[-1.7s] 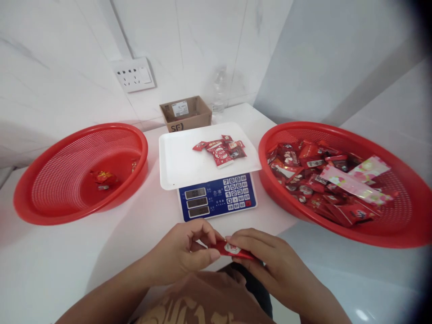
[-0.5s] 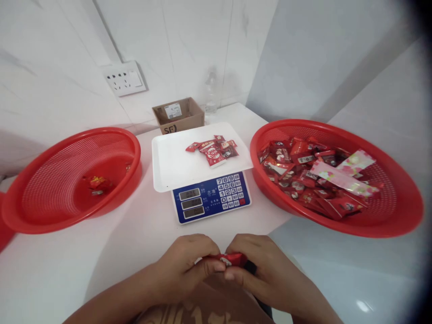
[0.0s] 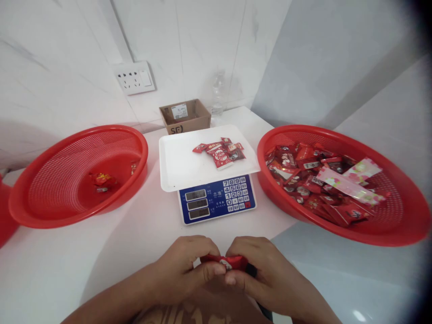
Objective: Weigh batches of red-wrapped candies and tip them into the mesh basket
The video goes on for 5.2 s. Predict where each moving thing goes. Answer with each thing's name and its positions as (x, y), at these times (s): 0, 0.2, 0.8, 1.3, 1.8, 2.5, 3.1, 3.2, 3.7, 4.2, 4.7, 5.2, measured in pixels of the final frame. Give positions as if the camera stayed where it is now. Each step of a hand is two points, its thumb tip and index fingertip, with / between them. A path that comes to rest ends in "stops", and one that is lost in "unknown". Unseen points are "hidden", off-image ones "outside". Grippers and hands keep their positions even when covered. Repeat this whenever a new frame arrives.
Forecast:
red candy with white oval label: (226, 263) (228, 264) (227, 268) (229, 269) (230, 261) (225, 260) (224, 253) (224, 253) (243, 231) (285, 182) stops
left hand: (222, 265)/(220, 272) (226, 275)/(216, 269) (230, 279)/(217, 288) (232, 281)/(217, 290) (228, 266)/(213, 280) (218, 265)/(211, 278) (219, 257)/(213, 269) (219, 258)/(214, 267) (210, 235)/(218, 234) (213, 164)/(211, 143) (210, 169)/(212, 142) (216, 160)/(209, 138)
right hand: (222, 275)/(229, 272) (227, 279)/(233, 276) (228, 289)/(236, 280) (236, 290)/(238, 285) (230, 273)/(235, 273) (224, 269)/(231, 272) (222, 261)/(229, 265) (222, 262)/(228, 264) (247, 235)/(238, 225) (283, 183)/(279, 176) stops

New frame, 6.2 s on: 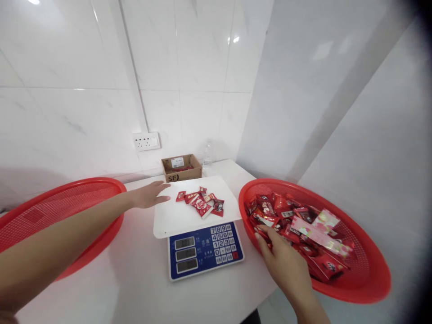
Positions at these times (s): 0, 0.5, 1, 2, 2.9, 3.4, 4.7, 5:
bunch of red and white wrapped candies: (198, 202) (198, 202) (202, 204) (193, 187) hidden hidden (100, 243) (100, 243)
bunch of small dark red candies: (215, 203) (215, 203) (215, 203) (215, 203) (215, 203) (213, 200) (115, 219) (117, 235)
left hand: (171, 196)/(169, 184) (156, 206)/(154, 188) (205, 210)/(201, 188) (195, 189)/(199, 189) (189, 216)/(189, 189) (221, 212)/(218, 199) (122, 217)/(123, 208) (129, 219)/(129, 212)

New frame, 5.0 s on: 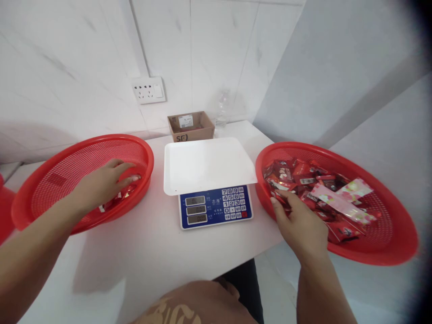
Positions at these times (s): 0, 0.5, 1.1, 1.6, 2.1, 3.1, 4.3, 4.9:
red candy with white oval label: (280, 198) (280, 197) (214, 169) stops
large red packet with yellow lettering: hidden hidden hidden hidden hidden (302, 166) (286, 162) (207, 173)
left hand: (136, 176)/(136, 170) (171, 171)/(175, 165) (192, 171)/(193, 164) (191, 169)/(192, 163) (190, 172)/(191, 165) (190, 173)/(191, 167) (190, 174)/(193, 167) (199, 176)/(203, 161)
right hand: (275, 199)/(277, 192) (275, 198)/(275, 189) (242, 165)/(242, 147) (278, 203)/(263, 187) (268, 197)/(260, 192) (281, 193)/(270, 187) (293, 161)/(290, 161) (211, 172)/(213, 168)

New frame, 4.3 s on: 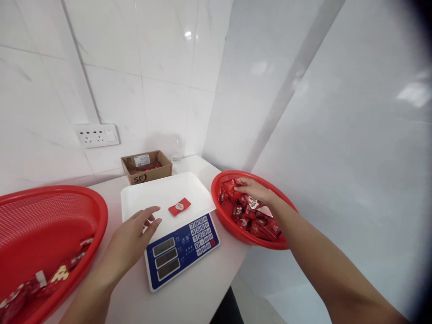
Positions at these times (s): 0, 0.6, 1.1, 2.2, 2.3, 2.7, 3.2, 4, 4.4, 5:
large red packet with yellow lettering: (232, 189) (176, 214) (148, 210) (122, 204) (124, 204) (129, 205) (142, 206) (173, 217) (178, 211) (178, 211)
dark red candy with white emblem: hidden hidden (188, 198) (201, 186) (198, 185) (190, 198) stops
small red square candy: hidden hidden (194, 206) (201, 198) stops
red candy packet with white printed patch: hidden (211, 234) (208, 224) (217, 216) (213, 214) (213, 219) (251, 195) (240, 211) (242, 213) (246, 211)
left hand: (158, 218)/(159, 210) (170, 220)/(171, 203) (150, 208)/(146, 198) (129, 202)/(122, 200) (130, 202)/(124, 199) (130, 202)/(128, 199) (140, 205)/(139, 197) (170, 225)/(169, 223) (159, 212)/(159, 196) (149, 210)/(150, 199)
right hand: (235, 188)/(233, 187) (181, 213)/(181, 208) (185, 194)/(183, 197) (199, 196)/(197, 190) (196, 194)/(193, 189) (198, 195)/(195, 189) (251, 195)/(249, 186) (240, 213)/(233, 207) (241, 216)/(233, 205) (242, 212)/(241, 203)

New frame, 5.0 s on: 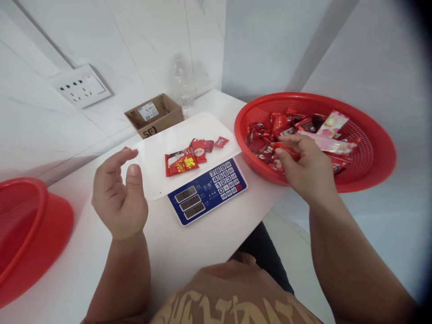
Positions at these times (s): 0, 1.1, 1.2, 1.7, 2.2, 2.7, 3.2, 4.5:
left hand: (136, 165)/(132, 151) (183, 175)/(184, 163) (176, 171)/(178, 158) (149, 168)/(153, 159) (163, 169)/(165, 162) (162, 169)/(163, 162) (168, 169)/(167, 162) (182, 175)/(179, 160)
right hand: (278, 151)/(278, 138) (277, 154)/(272, 147) (277, 153)/(272, 146) (272, 152)/(273, 145) (277, 151)/(276, 146) (269, 157)/(276, 136) (274, 150)/(279, 155) (272, 154)/(273, 149)

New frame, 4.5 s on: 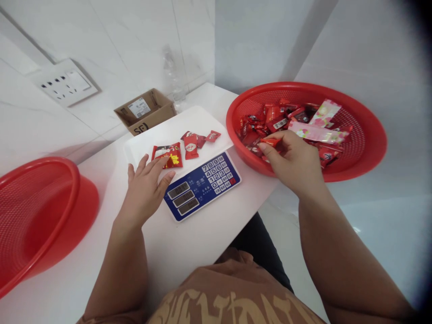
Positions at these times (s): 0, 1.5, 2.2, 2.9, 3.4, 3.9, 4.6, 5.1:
red candy packet with white printed patch: (271, 141) (267, 144) (271, 145) (272, 143) (275, 138) (280, 137) (276, 140) (271, 141)
left hand: (172, 172)/(169, 157) (156, 166)/(156, 153) (157, 166)/(158, 155) (158, 167)/(158, 154) (159, 167)/(159, 155) (160, 167)/(159, 155) (161, 168)/(160, 155) (164, 170)/(163, 157)
right hand: (262, 145)/(263, 141) (258, 148)/(261, 145) (263, 148)/(265, 150) (266, 146)/(263, 142) (268, 140)/(263, 132) (274, 138)/(270, 144) (270, 141)/(267, 126) (265, 144)/(266, 127)

